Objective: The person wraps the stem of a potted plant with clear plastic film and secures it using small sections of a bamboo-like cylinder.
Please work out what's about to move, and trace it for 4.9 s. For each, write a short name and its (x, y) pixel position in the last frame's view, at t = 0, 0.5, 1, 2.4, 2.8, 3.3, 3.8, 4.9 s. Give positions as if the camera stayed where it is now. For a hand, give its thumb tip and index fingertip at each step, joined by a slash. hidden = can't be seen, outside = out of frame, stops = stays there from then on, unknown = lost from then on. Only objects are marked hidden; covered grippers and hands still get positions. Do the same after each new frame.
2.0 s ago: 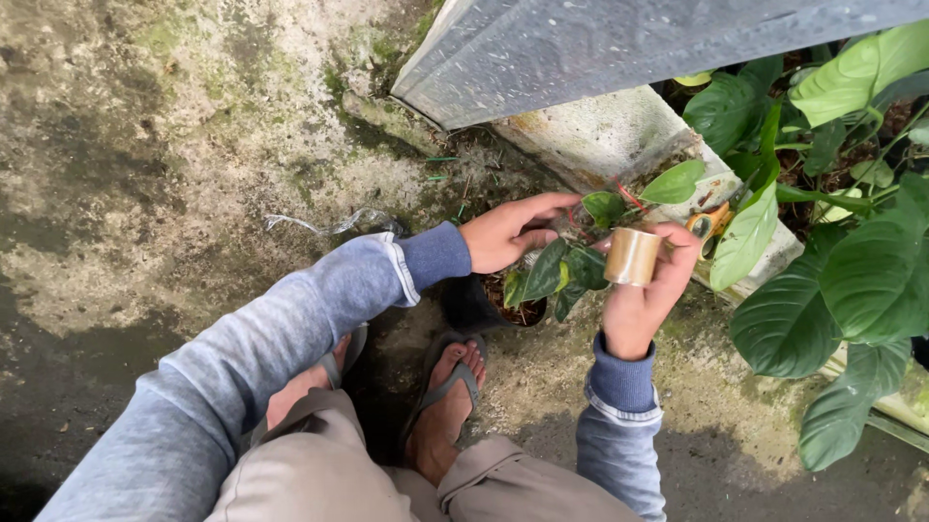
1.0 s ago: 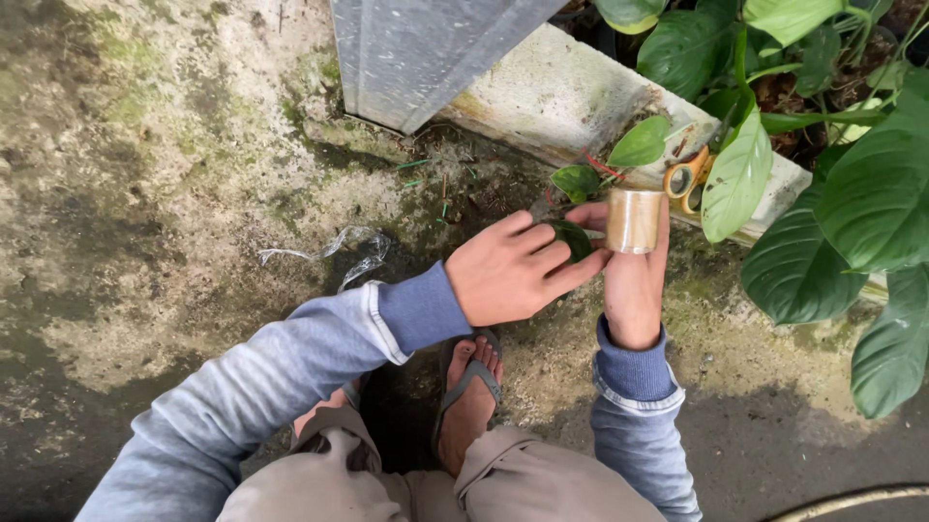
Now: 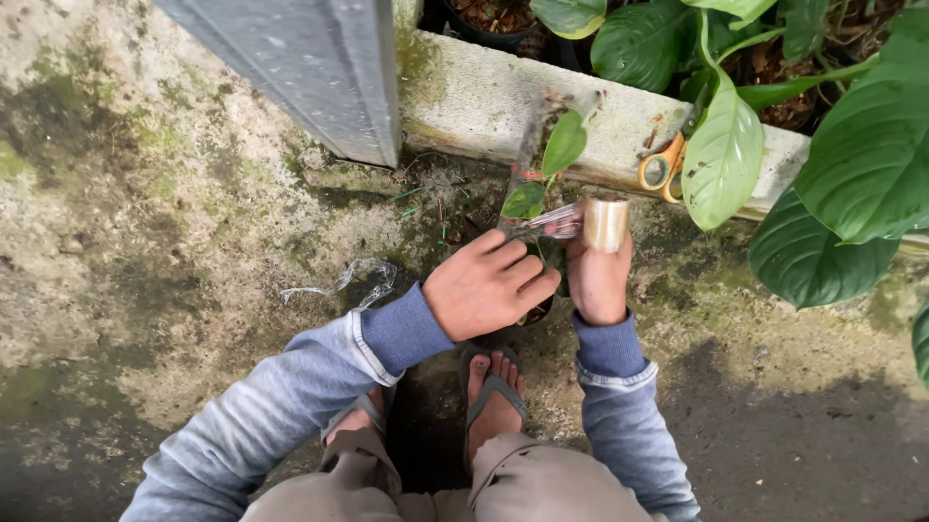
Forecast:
roll of clear tape with tan core: (605, 225) (592, 214) (594, 222) (558, 195) hidden hidden hidden (488, 194)
left hand: (530, 294)/(550, 275) (506, 234)/(499, 187) (494, 215)/(509, 195) (505, 227)/(512, 212) (513, 226)/(529, 205) (514, 203)/(526, 189) (517, 205)/(525, 181) (517, 210)/(510, 172)
right hand: (592, 212)/(585, 208) (581, 203)/(570, 204) (583, 216)/(566, 215) (538, 204)/(541, 157) (532, 199)/(533, 165) (531, 203)/(535, 177) (494, 339)/(517, 288) (533, 332)/(561, 299)

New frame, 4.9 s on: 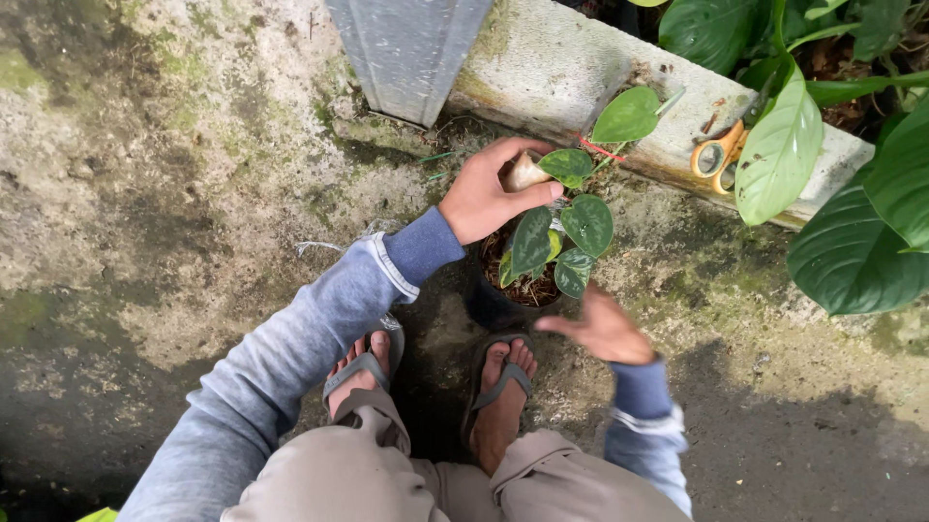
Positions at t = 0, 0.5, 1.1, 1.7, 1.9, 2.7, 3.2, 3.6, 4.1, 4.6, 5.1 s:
roll of clear tape with tan core: (524, 173) (530, 180) (552, 186) (567, 202) (589, 202) (641, 211) (652, 229) (635, 239) (624, 218) (628, 200) (618, 191)
left hand: (554, 193)/(549, 151) (548, 188)/(549, 154) (549, 207)/(546, 158) (543, 250)/(547, 184) (531, 246)/(550, 208) (560, 228)/(582, 212) (571, 234)/(566, 222) (562, 240)/(559, 229) (551, 185)/(562, 176) (550, 191)/(563, 182) (553, 192)/(565, 188)
right hand: (544, 318)/(573, 288) (604, 200)/(602, 194) (544, 228)/(565, 162) (569, 229)/(571, 168) (597, 220)/(609, 156) (635, 222)/(687, 184) (644, 244)/(688, 198) (628, 257)/(663, 213) (603, 218)/(619, 196) (597, 205)/(623, 177) (594, 195)/(616, 167)

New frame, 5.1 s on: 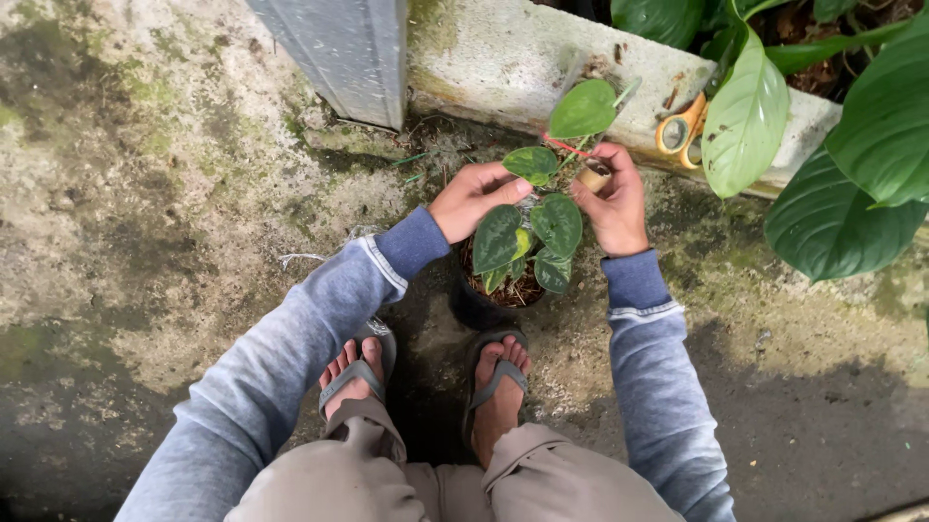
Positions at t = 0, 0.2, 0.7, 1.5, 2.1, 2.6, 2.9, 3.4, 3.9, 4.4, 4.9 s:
roll of clear tape with tan core: (592, 177) (581, 178) (550, 178) (495, 178) (505, 191) (516, 203) (581, 198) (615, 193) (619, 203) (614, 225) (627, 210)
left hand: (525, 186)/(538, 181) (525, 187)/(538, 176) (519, 180)/(535, 138) (510, 188)/(510, 151) (502, 212)/(503, 166) (530, 279)/(513, 175) (531, 256)/(533, 193) (546, 260)/(540, 193) (521, 249)/(544, 207) (516, 246)/(536, 209) (503, 234)/(517, 190)
right hand: (569, 184)/(588, 153) (550, 188)/(573, 146) (528, 185)/(554, 134) (559, 210)/(556, 201) (511, 231)/(516, 174) (526, 223)/(534, 175) (575, 213)/(605, 175) (613, 208)/(632, 170) (617, 227)/(638, 180) (613, 251)/(636, 197) (600, 213)/(625, 184)

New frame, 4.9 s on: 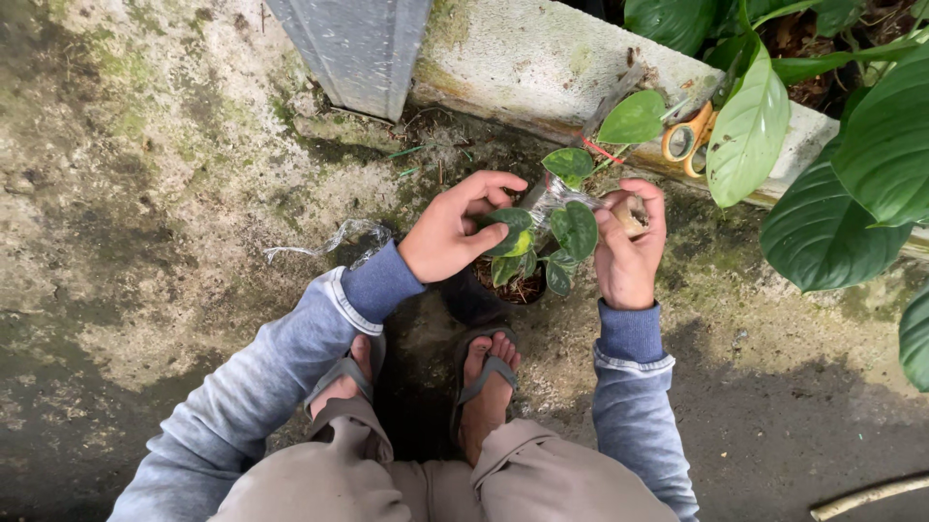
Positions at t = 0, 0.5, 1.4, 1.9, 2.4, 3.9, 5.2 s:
roll of clear tape with tan core: (627, 215) (620, 202) (602, 178) (558, 159) (511, 139) (500, 137) (536, 140)
left hand: (503, 233)/(520, 189) (549, 194)/(567, 162) (537, 187)/(554, 169) (538, 180)/(545, 124) (534, 171)/(537, 132) (516, 135)/(518, 120) (505, 169)/(507, 140)
right hand: (600, 216)/(626, 189) (593, 200)/(616, 183) (585, 177)/(601, 148) (573, 162)/(585, 128) (579, 173)/(574, 152) (531, 202)/(551, 164) (529, 167)/(551, 94)

